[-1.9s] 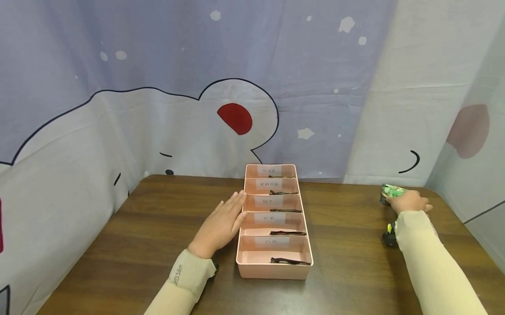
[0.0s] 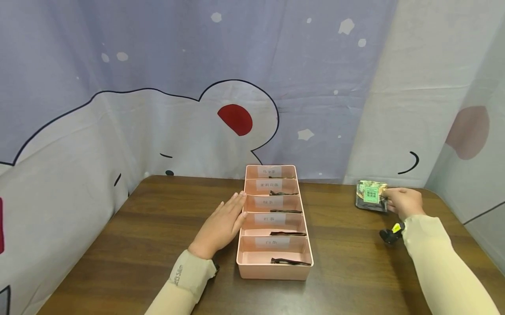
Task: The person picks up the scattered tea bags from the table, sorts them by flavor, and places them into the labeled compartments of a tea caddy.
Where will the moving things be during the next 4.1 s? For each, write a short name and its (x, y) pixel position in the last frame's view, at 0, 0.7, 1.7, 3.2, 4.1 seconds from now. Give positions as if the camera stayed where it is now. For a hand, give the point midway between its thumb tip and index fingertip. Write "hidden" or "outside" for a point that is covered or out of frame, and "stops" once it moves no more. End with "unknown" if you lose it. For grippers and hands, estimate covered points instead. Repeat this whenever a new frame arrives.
green and black tea bag packet: (372, 196) (355, 185) (333, 172) (294, 160) (285, 169)
right hand: (377, 192) (361, 185) (342, 173) (305, 160) (295, 166)

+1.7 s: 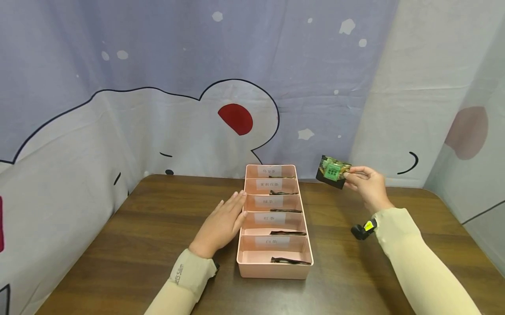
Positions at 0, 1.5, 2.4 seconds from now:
green and black tea bag packet: (333, 171) (295, 159) (285, 169)
right hand: (342, 172) (305, 160) (295, 166)

